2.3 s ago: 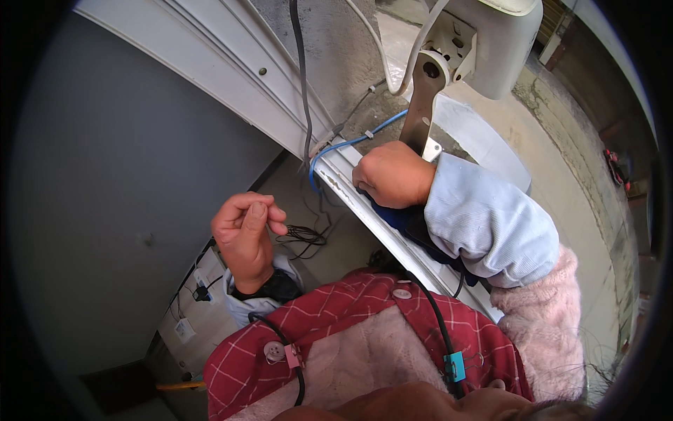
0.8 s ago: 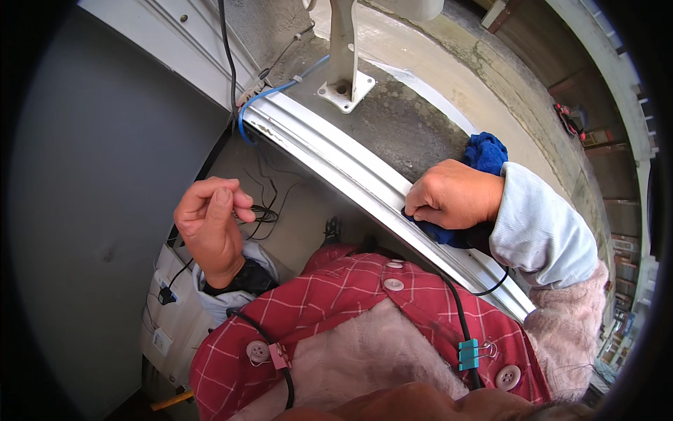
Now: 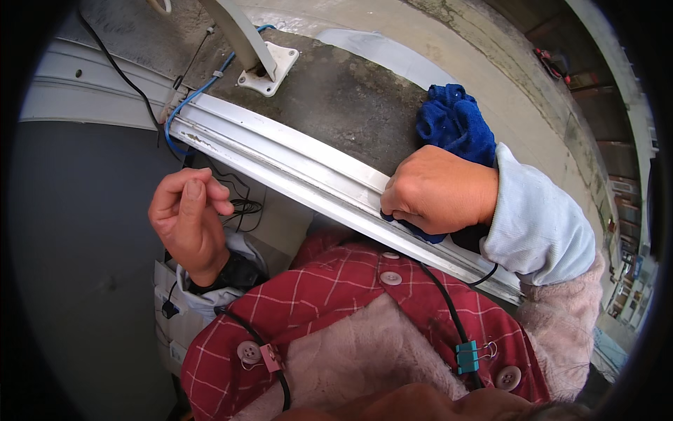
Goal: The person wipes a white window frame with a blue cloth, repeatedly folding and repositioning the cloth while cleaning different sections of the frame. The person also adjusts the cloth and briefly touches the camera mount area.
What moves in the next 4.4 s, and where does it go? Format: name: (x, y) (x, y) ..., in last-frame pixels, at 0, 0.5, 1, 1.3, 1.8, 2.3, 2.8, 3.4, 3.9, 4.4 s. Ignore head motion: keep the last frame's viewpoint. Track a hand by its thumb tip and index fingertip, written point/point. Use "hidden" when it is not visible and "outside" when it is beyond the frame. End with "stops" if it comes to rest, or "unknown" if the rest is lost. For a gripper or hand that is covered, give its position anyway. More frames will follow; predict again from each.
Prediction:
blue cloth: (454, 132) (468, 151) (501, 171) (506, 177) (545, 196) (540, 178) (503, 221) (519, 183) (526, 162) (527, 179)
left hand: (188, 182)/(202, 168) (205, 163)/(222, 147) (213, 194)/(233, 180) (449, 186)/(452, 182) (571, 201)/(558, 188) (614, 169)/(600, 175) (541, 245)/(534, 240) (511, 251)/(512, 248) (525, 251)/(530, 252) (544, 287)/(550, 277)
right hand: (399, 212)/(408, 208) (468, 246)/(467, 242) (528, 153)/(509, 146) (569, 172)/(557, 155) (609, 204)/(608, 181) (506, 299)/(511, 295) (515, 306)/(523, 300) (514, 308)/(521, 309) (516, 312)/(522, 310) (506, 306)/(517, 303)

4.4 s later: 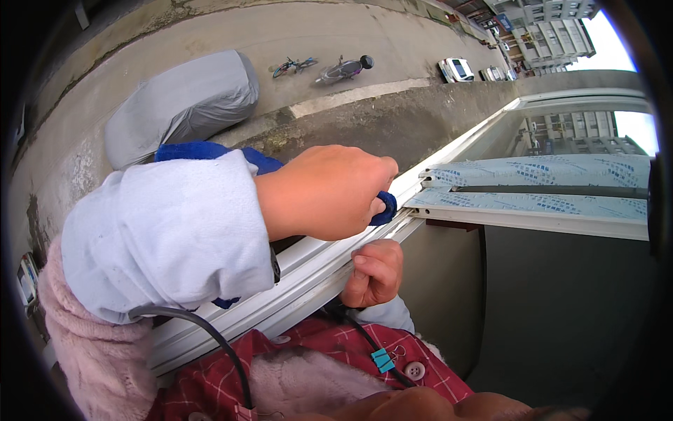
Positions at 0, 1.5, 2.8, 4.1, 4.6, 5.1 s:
blue cloth: (226, 158) (229, 147) (208, 143) (233, 139) (236, 153) (239, 150)
left hand: (373, 209)/(371, 189) (375, 199)/(371, 189) (367, 210)/(380, 204) (338, 224)/(349, 220) (346, 226)/(358, 219) (313, 244)/(317, 235)
right hand: (353, 263)/(356, 258) (325, 272)/(329, 266) (324, 273)/(324, 268) (329, 266)/(327, 261) (318, 272)/(325, 268) (330, 252)/(330, 254)

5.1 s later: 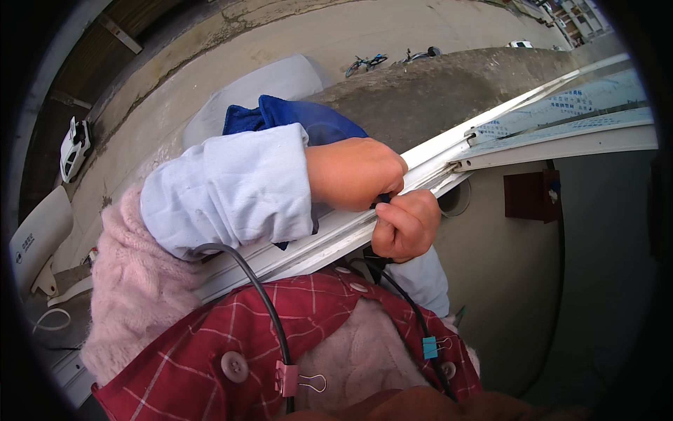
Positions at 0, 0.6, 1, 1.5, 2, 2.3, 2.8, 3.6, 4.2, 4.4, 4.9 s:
blue cloth: (297, 120) (290, 124) (274, 143) (230, 202) (225, 182) (227, 179) (226, 183) (243, 187) (196, 163) (203, 146) (210, 164)
left hand: (368, 203)/(372, 195) (376, 200)/(378, 193) (300, 230)/(304, 225) (231, 205)/(238, 192) (196, 132)/(214, 125) (193, 121)/(216, 112) (206, 116)/(224, 104) (237, 131)/(245, 134) (146, 81)/(168, 73) (140, 84)/(163, 72) (159, 91)/(177, 81)
right hand: (383, 210)/(378, 207) (392, 204)/(390, 198) (392, 197)/(388, 192) (391, 197)/(387, 190) (392, 199)/(388, 192) (403, 212)/(398, 200) (422, 220)/(418, 203) (394, 200)/(385, 193) (273, 172)/(278, 155) (261, 157)/(270, 148) (344, 107)/(348, 108)

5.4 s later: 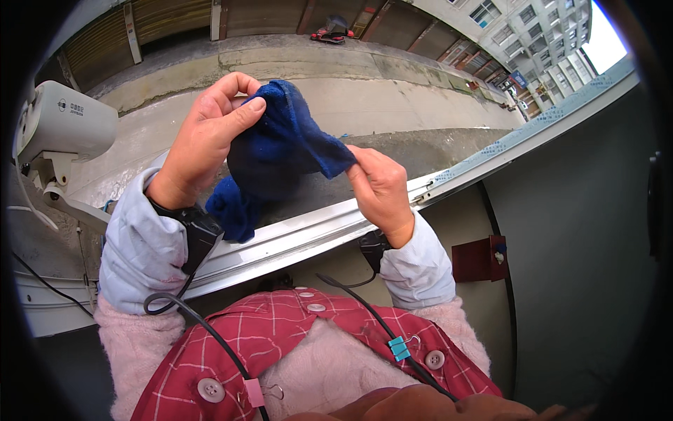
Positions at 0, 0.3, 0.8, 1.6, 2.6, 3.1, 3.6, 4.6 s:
blue cloth: (276, 149) (294, 190) (295, 188) (287, 190) (281, 185) (285, 186) stops
left hand: (268, 104)/(270, 100) (288, 168)/(287, 154) (280, 181)/(278, 173) (285, 177)/(283, 172) (267, 151)/(276, 134) (256, 183)/(260, 174) (264, 183)/(264, 175) (263, 193)/(265, 182)
right hand: (349, 165)/(345, 151) (372, 207)/(369, 193) (333, 224)/(333, 219) (303, 239)/(304, 228) (367, 190)/(361, 177) (314, 231)/(321, 220) (309, 225)/(305, 213) (312, 228)/(322, 213)

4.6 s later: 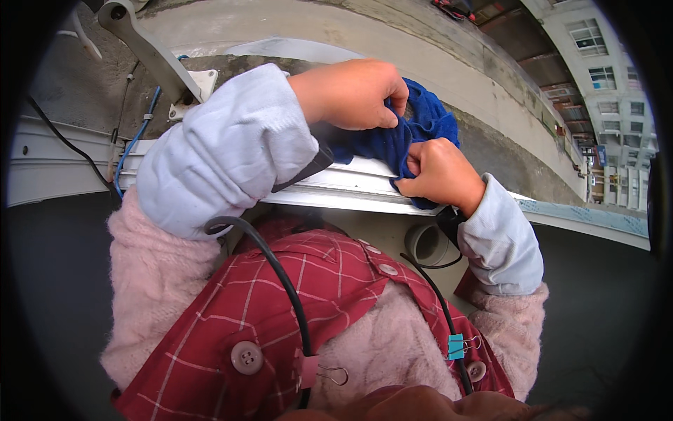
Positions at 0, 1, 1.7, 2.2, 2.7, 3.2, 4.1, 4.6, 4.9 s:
left hand: (387, 125)/(391, 115) (390, 107)/(393, 100) (379, 102)/(381, 96) (382, 109)/(384, 103) (371, 112)/(374, 104) (378, 120)/(378, 111) (371, 120)/(373, 108) stops
right hand: (408, 185)/(424, 176) (430, 178)/(445, 170) (419, 173)/(425, 166) (375, 182)/(374, 175) (335, 171)/(330, 159) (398, 187)/(398, 176) (387, 191)/(379, 174) (372, 198)/(364, 184) (377, 201)/(352, 184)

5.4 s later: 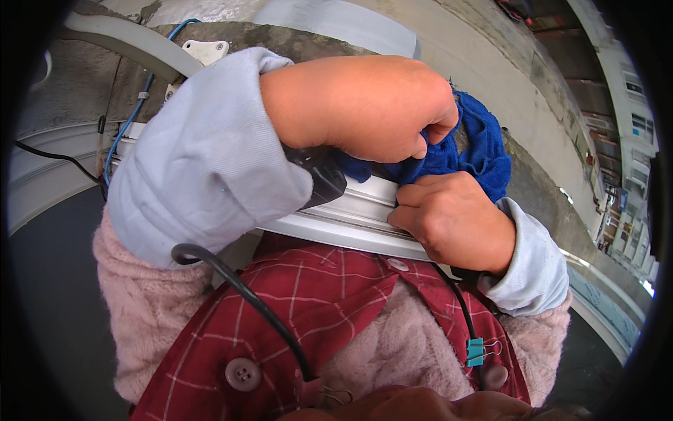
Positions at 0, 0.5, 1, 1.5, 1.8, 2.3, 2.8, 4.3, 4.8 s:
blue cloth: (457, 153) (457, 160) (458, 161) (463, 166) (463, 175) (459, 170) (466, 173) (498, 204) (498, 203)
left hand: (408, 146)/(418, 134) (412, 143)/(417, 130) (409, 148)/(418, 132) (404, 167)/(420, 150) (414, 155)/(437, 142) (407, 137)/(420, 125) (411, 146)/(414, 133) (535, 213)/(538, 216) (533, 199)/(544, 202)
right hand: (416, 233)/(409, 223) (408, 223)/(406, 213) (408, 234)/(394, 215) (452, 237)/(434, 228) (475, 246)/(459, 232) (512, 253)/(504, 241) (514, 249)/(511, 246) (468, 274)/(469, 266) (465, 272)/(466, 264)

